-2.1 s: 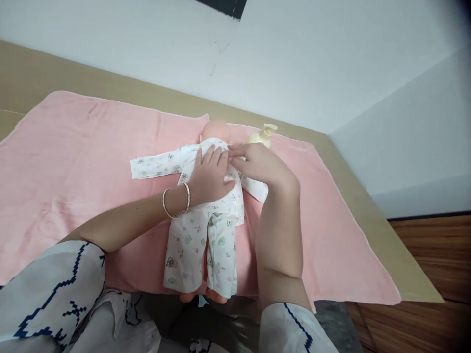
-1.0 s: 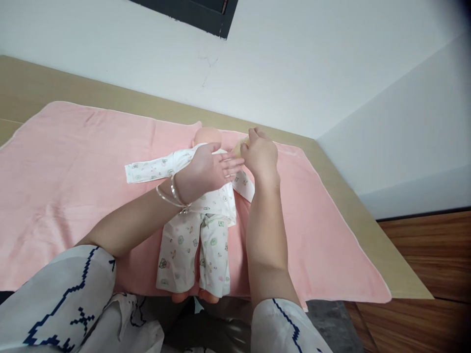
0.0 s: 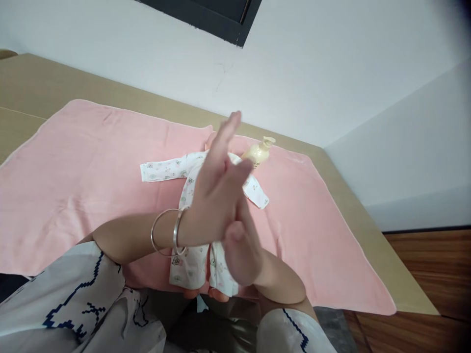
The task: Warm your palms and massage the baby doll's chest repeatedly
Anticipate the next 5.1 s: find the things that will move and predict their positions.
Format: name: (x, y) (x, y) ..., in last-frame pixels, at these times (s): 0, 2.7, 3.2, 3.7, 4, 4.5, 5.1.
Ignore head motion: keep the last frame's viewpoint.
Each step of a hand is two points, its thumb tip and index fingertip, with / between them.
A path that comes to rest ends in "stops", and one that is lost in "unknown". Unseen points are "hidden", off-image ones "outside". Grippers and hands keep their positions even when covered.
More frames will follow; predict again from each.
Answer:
right hand: (223, 233)/(250, 150) (286, 196)/(288, 134) (269, 218)/(262, 146) (241, 158)/(231, 136) (213, 163)/(211, 148) (220, 166)/(218, 155) (218, 167)/(212, 155)

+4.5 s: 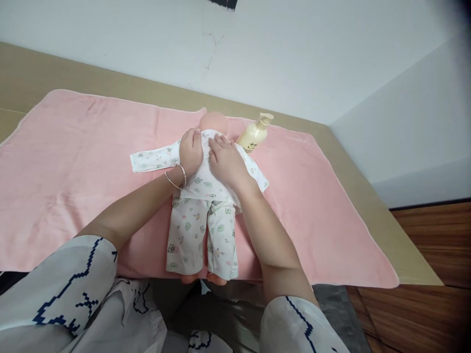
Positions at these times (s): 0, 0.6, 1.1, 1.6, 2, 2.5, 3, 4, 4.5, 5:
left hand: (197, 128)/(202, 135) (201, 128)/(203, 137) (204, 131)/(204, 136) (212, 148)/(216, 144) (211, 146)/(210, 137) (211, 148)/(211, 140) (214, 148)/(213, 148) (212, 149)/(212, 139) stops

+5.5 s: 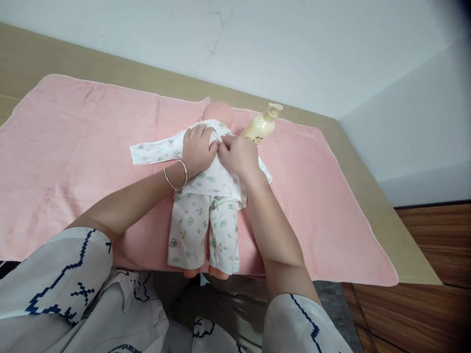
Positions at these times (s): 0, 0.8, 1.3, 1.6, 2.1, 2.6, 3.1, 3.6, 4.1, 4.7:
left hand: (213, 141)/(215, 132) (214, 141)/(215, 134) (215, 142)/(215, 142) (213, 142)/(215, 135) (214, 141)/(216, 133) (215, 143)/(212, 130) (214, 142)/(215, 134) (214, 145)/(214, 135) (213, 143)/(213, 141) (215, 145)/(214, 132)
right hand: (223, 143)/(221, 151) (223, 143)/(218, 149) (222, 141)/(218, 132) (222, 143)/(221, 148) (225, 137)/(222, 134) (224, 142)/(220, 145) (226, 144)/(220, 142) (223, 142)/(221, 132) (223, 142)/(217, 138) (224, 145)/(218, 147)

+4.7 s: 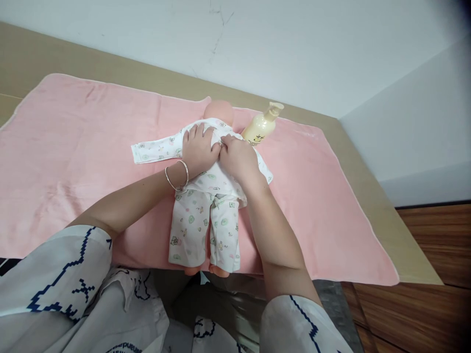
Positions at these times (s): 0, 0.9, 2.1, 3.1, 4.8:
left hand: (216, 144)/(214, 131) (215, 144)/(216, 130) (215, 135)/(214, 125) (255, 86)/(262, 92) (214, 93)/(262, 110)
right hand: (225, 144)/(218, 146) (224, 140)/(221, 137) (220, 143)/(213, 132) (266, 119)/(281, 90) (212, 174)/(205, 107)

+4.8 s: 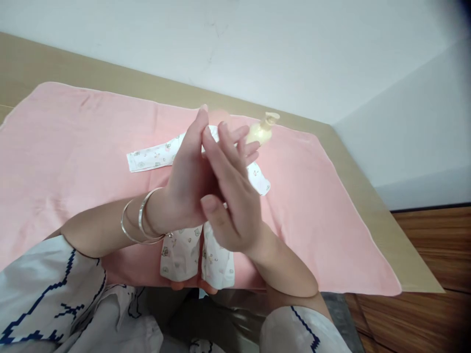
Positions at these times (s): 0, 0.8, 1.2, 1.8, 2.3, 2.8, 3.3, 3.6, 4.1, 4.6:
left hand: (210, 108)/(259, 124) (249, 155)/(311, 152) unknown
right hand: (208, 197)/(200, 129) (237, 202)/(255, 99) (162, 265)/(214, 172) (210, 172)/(198, 136) (205, 159)/(192, 142) (210, 154)/(213, 139) (215, 150)/(218, 137) (210, 154)/(205, 141) (216, 150)/(215, 138) (219, 147)/(221, 135)

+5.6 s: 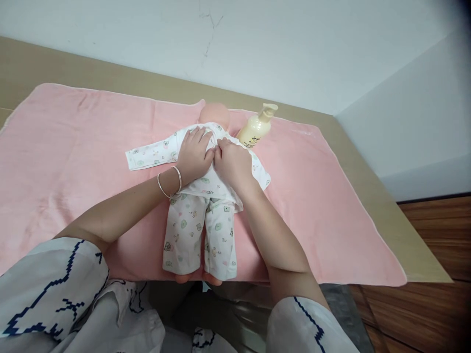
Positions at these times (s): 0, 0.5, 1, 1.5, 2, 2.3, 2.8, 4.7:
right hand: (219, 147)/(214, 147) (220, 147)/(212, 144) (218, 146)/(217, 133) (218, 149)/(215, 137) (216, 143)/(218, 130) (216, 148)/(215, 138) (216, 146)/(217, 133) (227, 136)/(224, 126)

